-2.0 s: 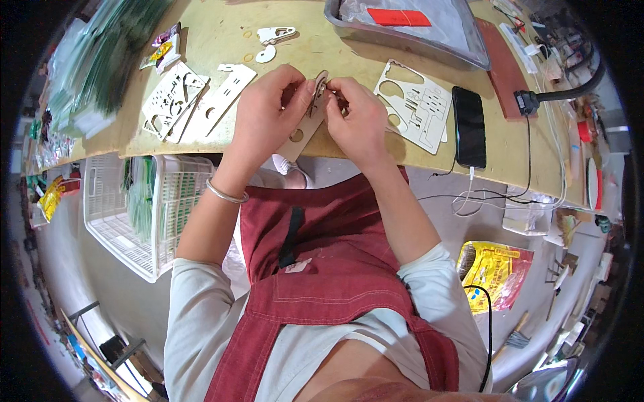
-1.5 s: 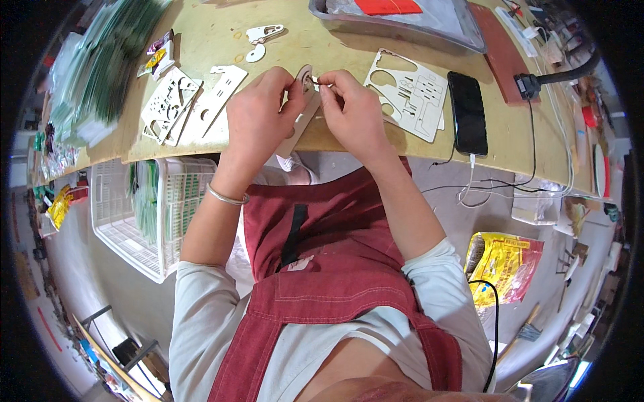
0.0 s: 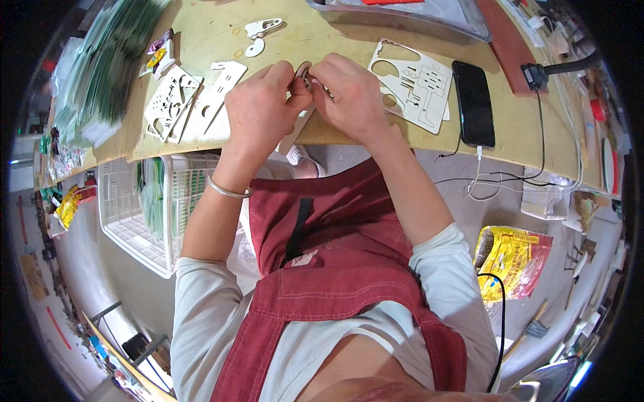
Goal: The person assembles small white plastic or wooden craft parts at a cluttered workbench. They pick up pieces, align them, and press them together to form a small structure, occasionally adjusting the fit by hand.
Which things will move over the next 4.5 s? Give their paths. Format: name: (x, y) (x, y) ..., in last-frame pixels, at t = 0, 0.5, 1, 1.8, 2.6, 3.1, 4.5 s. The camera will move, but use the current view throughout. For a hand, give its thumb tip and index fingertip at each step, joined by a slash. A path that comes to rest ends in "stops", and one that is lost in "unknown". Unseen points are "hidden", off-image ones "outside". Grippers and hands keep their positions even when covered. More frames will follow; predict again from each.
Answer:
round wooden disc: (303, 74) (303, 75) (307, 76) (313, 78) (311, 84) (310, 84) (303, 82)
small wooden peg: (311, 77) hidden hidden hidden hidden hidden (339, 77)
left hand: (298, 81)/(283, 88) (299, 83)/(284, 88) (294, 82)/(281, 86) (318, 99)/(313, 62) (319, 105)/(314, 66) (318, 104)/(313, 66) (304, 104)/(300, 61)
right hand: (312, 85)/(316, 82) (312, 90)/(313, 82) (311, 87)/(319, 83) (326, 85)/(321, 77) (329, 91)/(325, 86) (326, 90)/(321, 84) (343, 86)/(347, 89)

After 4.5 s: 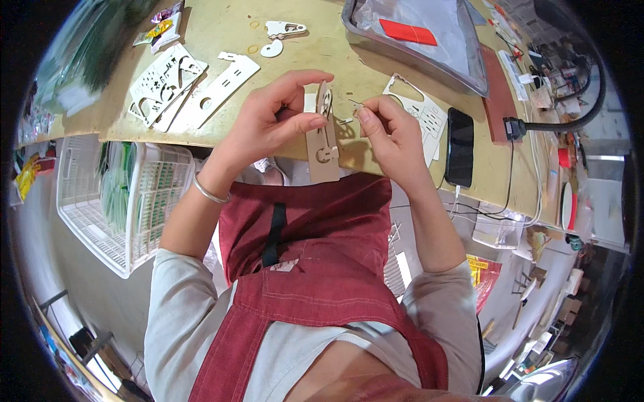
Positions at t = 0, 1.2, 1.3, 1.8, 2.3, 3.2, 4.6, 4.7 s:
round wooden disc: (324, 99) (335, 188) (334, 189) (335, 194) (333, 197) (332, 195) (335, 187) (335, 187)
small wooden peg: (356, 103) (347, 200) (345, 196) (345, 201) (346, 200) (343, 197) (349, 201) (349, 201)
left hand: (320, 122)/(326, 78) (335, 220)/(347, 160) (334, 223)/(344, 162) (336, 228)/(344, 167) (333, 228)/(345, 171) (333, 226)/(344, 170) (334, 216)/(341, 166) (333, 216)/(342, 167)
right hand: (359, 113)/(360, 116) (350, 204)/(346, 214) (350, 200)/(347, 209) (349, 210)/(350, 210) (351, 212)/(358, 213) (348, 210)/(349, 207) (357, 211)/(361, 203) (358, 208)/(362, 201)

